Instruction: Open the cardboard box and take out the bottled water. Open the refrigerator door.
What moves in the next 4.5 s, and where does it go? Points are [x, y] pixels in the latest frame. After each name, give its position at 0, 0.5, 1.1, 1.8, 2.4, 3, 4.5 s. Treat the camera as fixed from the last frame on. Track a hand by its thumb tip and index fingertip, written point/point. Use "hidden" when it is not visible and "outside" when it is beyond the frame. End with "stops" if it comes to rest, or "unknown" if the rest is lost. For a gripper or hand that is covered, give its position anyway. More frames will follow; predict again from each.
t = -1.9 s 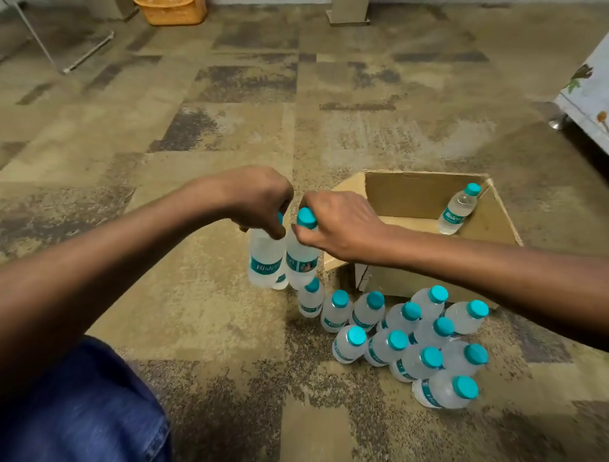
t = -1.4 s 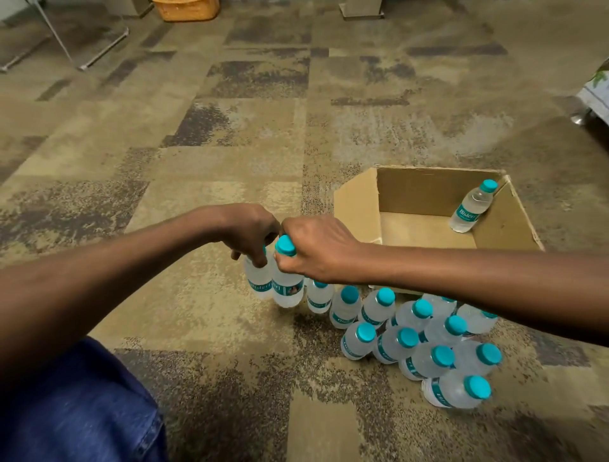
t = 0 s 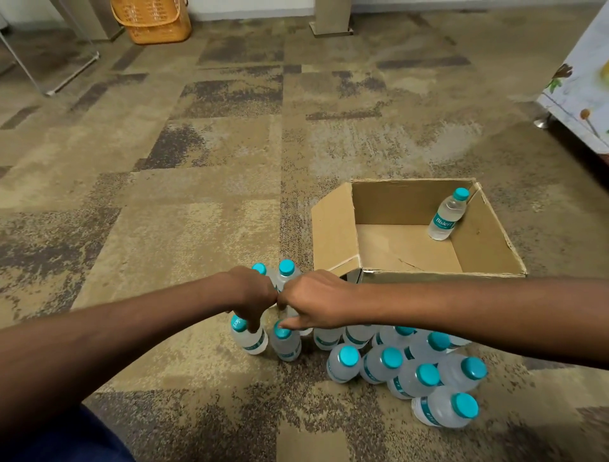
water bottle with teal cap: [448, 214] [448, 214] [444, 218] [442, 221] [403, 218] [328, 272] [310, 357]
left hand: [256, 327]/[264, 305] [328, 255]/[319, 231] [361, 250]/[364, 214] [365, 242]/[367, 216] [366, 219]/[359, 206] [325, 231]/[321, 208] [364, 250]/[364, 228]
right hand: [278, 321]/[290, 303] [362, 185]/[376, 191] [454, 209]/[458, 194] [450, 207]/[450, 204] [408, 201]/[411, 184] [323, 262]/[319, 237] [318, 348]/[312, 322]

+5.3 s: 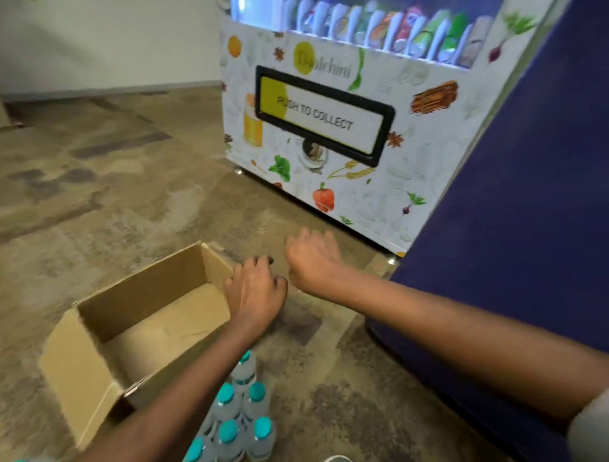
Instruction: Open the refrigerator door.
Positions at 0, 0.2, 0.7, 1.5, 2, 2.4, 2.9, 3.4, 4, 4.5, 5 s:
purple refrigerator door: [523, 238] [523, 238] outside outside outside outside outside outside outside hidden hidden
left hand: [279, 273]/[270, 257] [362, 265]/[352, 232] [505, 206]/[479, 154] [497, 206]/[500, 164] [502, 209]/[498, 164] [537, 237]/[506, 182] [578, 301]/[520, 209] [562, 320]/[508, 220] outside/[530, 259] unknown
right hand: [291, 260]/[291, 245] [373, 217]/[381, 195] [491, 169]/[485, 128] [484, 153]/[480, 116] [477, 156]/[476, 122] [482, 172]/[481, 132] [486, 208]/[485, 156] [501, 236]/[514, 145] [546, 253]/[552, 203] unknown

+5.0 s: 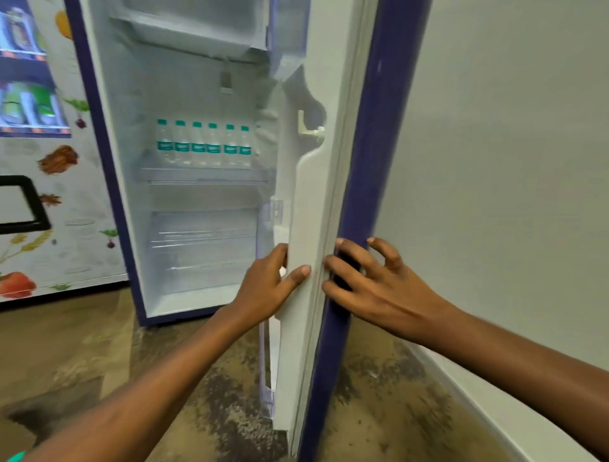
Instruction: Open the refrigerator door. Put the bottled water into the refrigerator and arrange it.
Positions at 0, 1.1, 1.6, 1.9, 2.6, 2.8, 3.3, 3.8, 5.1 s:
purple refrigerator door: [338, 210] [392, 179] [395, 173] [396, 173] [281, 79] stops
left hand: [310, 266]/[299, 254] [395, 284]/[398, 248] [391, 279]/[404, 241] [393, 273]/[406, 236] [368, 261]/[380, 227] [326, 261]/[334, 227] [220, 246]/[218, 217] [131, 275]/[116, 246] [210, 151]/[203, 135]
right hand: [348, 272]/[339, 272] [474, 218]/[474, 220] [487, 210]/[480, 215] [484, 207]/[476, 213] [437, 227]/[435, 216] [368, 232]/[368, 208] [240, 247]/[232, 222] [137, 260]/[124, 236] [212, 145]/[216, 133]

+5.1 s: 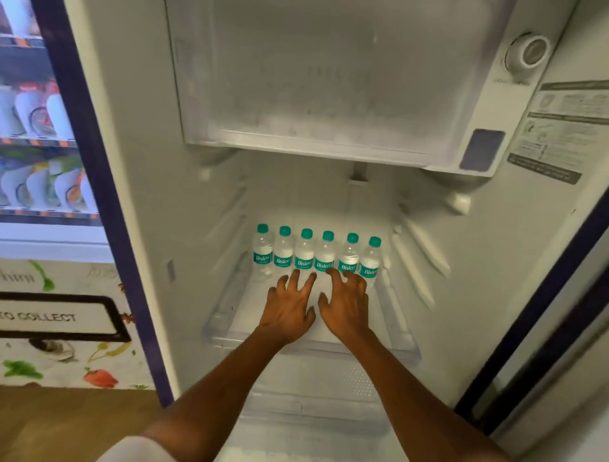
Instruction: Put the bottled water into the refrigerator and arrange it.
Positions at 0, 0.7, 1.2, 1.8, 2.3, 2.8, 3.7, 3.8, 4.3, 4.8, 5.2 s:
water bottle with teal cap: [369, 263] [369, 263] [366, 264] [366, 291] [383, 318] [386, 322] [385, 320] stops
left hand: [315, 305]/[310, 271] [328, 313]/[323, 280] [316, 313]/[312, 299] [316, 311]/[313, 286] [317, 311]/[313, 286] [317, 310]/[314, 279] [314, 309]/[308, 283] [311, 311]/[302, 285] [302, 317]/[293, 287] stops
right hand: [319, 293]/[330, 269] [368, 252]/[375, 233] [367, 245]/[371, 240] [368, 270]/[372, 262] [389, 301]/[390, 285] [395, 310]/[395, 291] [381, 293]/[398, 273] [375, 273]/[392, 258] [349, 248]/[346, 229] [349, 249]/[350, 234] [346, 252]/[347, 244]

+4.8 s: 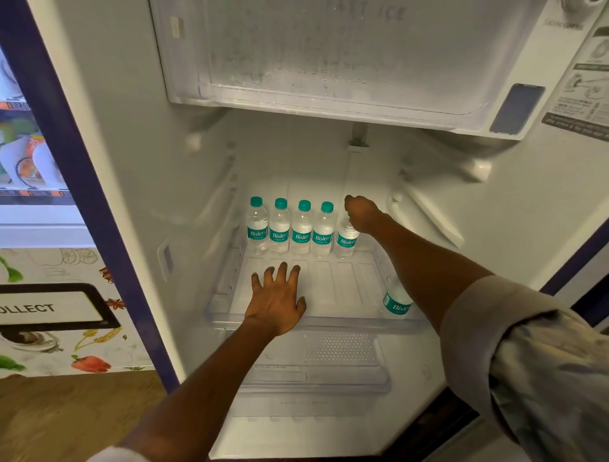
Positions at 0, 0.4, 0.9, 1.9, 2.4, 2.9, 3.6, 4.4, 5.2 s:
water bottle with teal cap: [347, 233] [347, 242] [353, 270] [373, 294] stops
water bottle with teal cap: [324, 230] [324, 230] [324, 230] [324, 230] [324, 230] [322, 232] [326, 236] [334, 273] [343, 292]
right hand: [349, 221]/[350, 205] [347, 224]/[348, 216] [354, 249]/[353, 237] [375, 271]/[372, 260] [323, 233]/[328, 210] [329, 221]/[322, 200] [326, 224]/[327, 210] [332, 254]/[332, 241] [343, 275]/[339, 262]

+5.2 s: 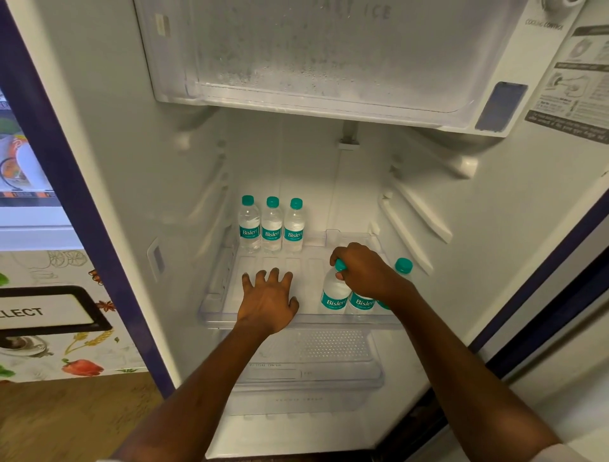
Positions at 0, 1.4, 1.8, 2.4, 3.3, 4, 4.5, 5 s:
water bottle with teal cap: [294, 226] [294, 229] [294, 229] [304, 245] [301, 286] [306, 285] stops
left hand: [299, 296]/[289, 271] [269, 287]/[251, 263] [263, 289]/[247, 265] stops
right hand: [335, 272]/[331, 259] [289, 216]/[287, 202] [291, 213]/[291, 201] [297, 226]/[298, 215] [296, 269]/[295, 254] [265, 222]/[274, 210] [270, 211]/[270, 197] [267, 213]/[272, 203]

